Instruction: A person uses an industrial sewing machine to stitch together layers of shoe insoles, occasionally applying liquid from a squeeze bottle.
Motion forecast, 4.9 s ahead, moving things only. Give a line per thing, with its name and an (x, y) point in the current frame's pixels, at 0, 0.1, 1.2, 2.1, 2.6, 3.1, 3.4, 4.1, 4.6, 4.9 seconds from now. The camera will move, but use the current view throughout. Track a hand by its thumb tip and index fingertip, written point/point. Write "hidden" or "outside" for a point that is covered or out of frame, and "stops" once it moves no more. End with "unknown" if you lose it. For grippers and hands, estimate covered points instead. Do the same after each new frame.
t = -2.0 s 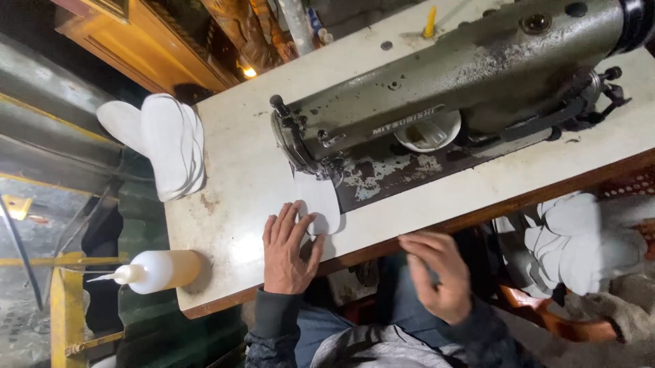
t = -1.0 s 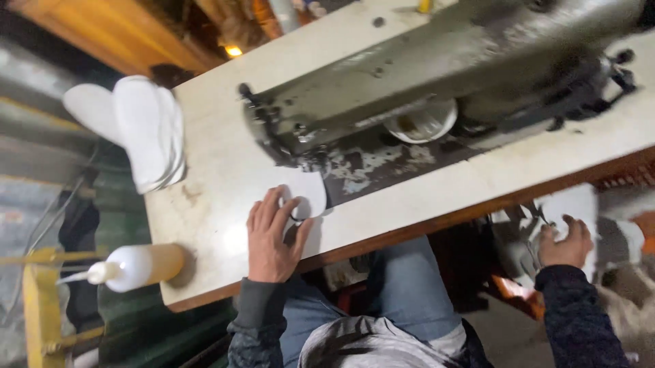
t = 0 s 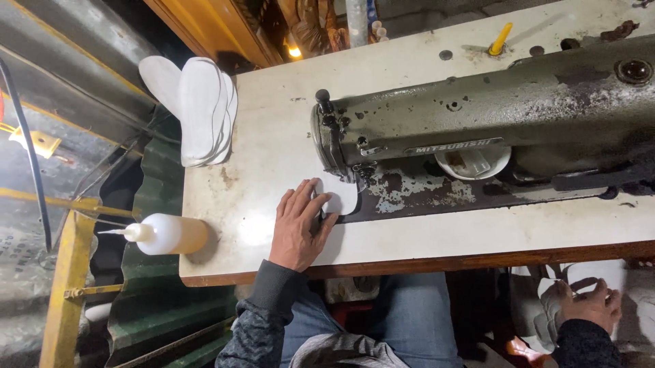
white fabric insole: (334, 189) (334, 188) (327, 156) (307, 142) (303, 143) (308, 136) (305, 136) (292, 139) (281, 146) (294, 166)
white fabric insole: (596, 276) (595, 277) (648, 325) (343, 254) (358, 256) (350, 247) (348, 244) (341, 243) (340, 240) (335, 234)
left hand: (334, 216)/(329, 196) (334, 214)/(328, 196) (330, 207)/(331, 186) (323, 214)/(338, 202) (321, 215)/(333, 194) (334, 206)/(336, 184) (331, 203)/(336, 182) (325, 195)/(319, 178) (311, 194)/(299, 181) (294, 201)/(279, 202)
right hand: (561, 283)/(604, 283) (564, 284)/(605, 281) outside (359, 295)/(358, 261) (379, 262)/(361, 244) (371, 251)/(351, 239) (365, 247)/(348, 237) (364, 242)/(346, 232) (372, 249)/(354, 230) (362, 249)/(352, 231)

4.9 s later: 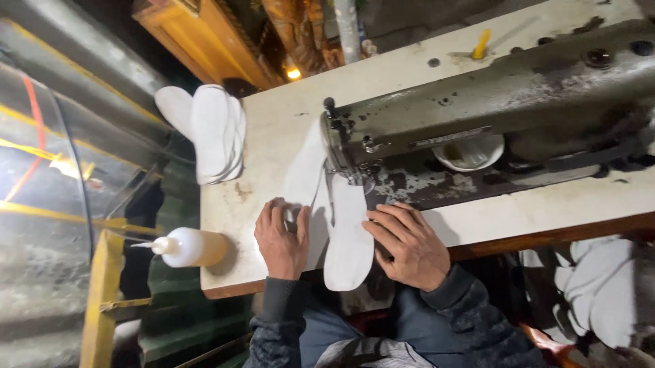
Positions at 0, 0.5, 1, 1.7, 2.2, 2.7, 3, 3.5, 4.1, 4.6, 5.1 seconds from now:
white fabric insole: (305, 172) (291, 176) (231, 113) (242, 115) stops
white fabric insole: (348, 231) (348, 224) (348, 214) (348, 210) (347, 205) (347, 204) (347, 201) (345, 196) (348, 195) (345, 196) (348, 192)
left hand: (306, 205)/(292, 208) (298, 208)/(294, 205) (225, 163)/(181, 157) (344, 242)/(334, 217) (355, 256)/(340, 223) (357, 258)/(341, 223) (356, 254)/(340, 221) (352, 248)/(337, 220) (343, 240)/(337, 217) (342, 235)/(338, 216) (343, 232)/(340, 208)
right hand: (375, 244)/(364, 227) (374, 244)/(364, 226) (372, 243)/(363, 223) (368, 242)/(362, 224) (367, 242)/(363, 224) (366, 242)/(363, 224) (366, 242)/(362, 224) (365, 245)/(361, 225) (370, 244)/(365, 217) stops

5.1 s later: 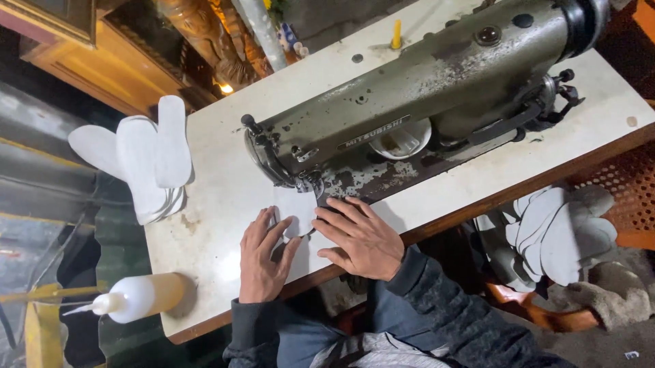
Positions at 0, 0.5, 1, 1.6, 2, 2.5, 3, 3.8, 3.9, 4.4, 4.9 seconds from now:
white fabric insole: (294, 200) (294, 199) (288, 193) (275, 185) (264, 171) (259, 175) (255, 182) (250, 196) (250, 198) (253, 210) (257, 213)
left hand: (298, 241)/(290, 219) (299, 235)/(292, 215) (296, 226)/(289, 206) (294, 223)/(288, 203) (298, 220)/(288, 202) (302, 225)/(293, 204) (304, 225)/(293, 204) (305, 226)/(288, 204) (304, 226)/(285, 203) (304, 227)/(284, 205) (302, 231)/(277, 208)
right hand: (319, 254)/(312, 219) (309, 246)/(310, 220) stops

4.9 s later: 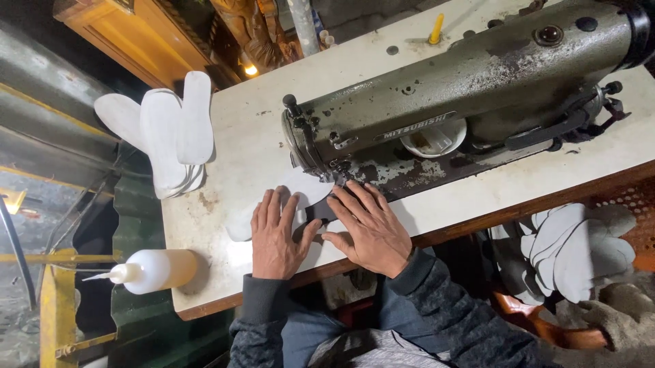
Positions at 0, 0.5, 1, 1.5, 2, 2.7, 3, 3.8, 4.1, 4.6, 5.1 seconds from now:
white fabric insole: (278, 198) (282, 205) (301, 226) (316, 229) (318, 222) (319, 214) (319, 209) (317, 199) (315, 196) (313, 192) (313, 189)
left hand: (320, 221)/(297, 196) (294, 247)/(272, 221) (321, 286)/(301, 264) (337, 300)/(325, 275) (335, 287)/(317, 245) (343, 279)/(320, 240) (344, 275)/(321, 236) (342, 266)/(323, 224) (342, 262)/(321, 221) (348, 251)/(329, 217) (344, 247)/(332, 214)
right hand: (325, 236)/(329, 202) (325, 239)/(327, 200) (326, 236)/(327, 199) (333, 227)/(330, 200) stops

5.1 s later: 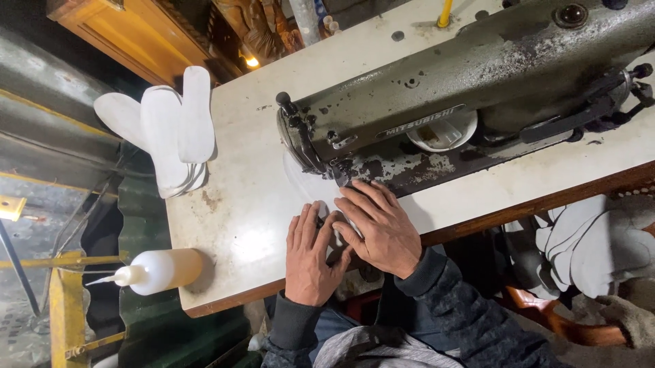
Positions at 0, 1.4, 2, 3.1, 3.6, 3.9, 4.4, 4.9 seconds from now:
white fabric insole: (314, 187) (319, 186) (322, 187) (324, 191) (322, 188) (320, 186) (284, 152) (279, 178)
left hand: (348, 246)/(334, 213) (323, 230)/(321, 202) (325, 223)/(321, 193) (329, 209)/(319, 179) (327, 202)/(315, 176) (328, 201)/(313, 175) (328, 203)/(312, 179) (326, 211)/(310, 189)

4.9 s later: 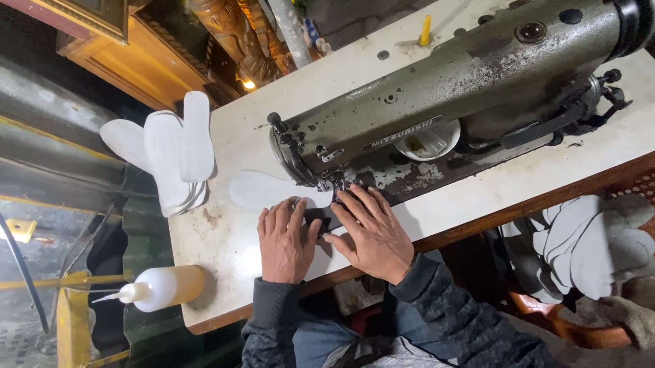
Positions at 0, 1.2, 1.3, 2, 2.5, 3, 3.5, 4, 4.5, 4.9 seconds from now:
white fabric insole: (274, 192) (317, 231) (316, 232) (330, 231) (327, 230) (333, 224) (330, 216) (325, 212) (319, 208) (312, 200)
white fabric insole: hidden hidden hidden hidden (606, 247) (581, 235) (577, 234) (612, 257) (457, 270) (332, 282)
left hand: (321, 222)/(305, 201) (337, 283)/(321, 252) (316, 290)/(317, 261) (345, 298)/(340, 273) (335, 287)/(325, 267) (338, 283)/(328, 259) (336, 275)/(331, 255) (329, 268)/(324, 250) (327, 261)/(319, 239) (323, 261)/(313, 232)
right hand: (329, 238)/(333, 209) (332, 235)/(334, 206) (331, 236)/(332, 206) (343, 233)/(338, 211) (516, 257)/(535, 239) (565, 269)/(599, 265) (591, 278)/(591, 280) outside/(653, 272) (501, 317)/(490, 306) (378, 336)/(386, 322)

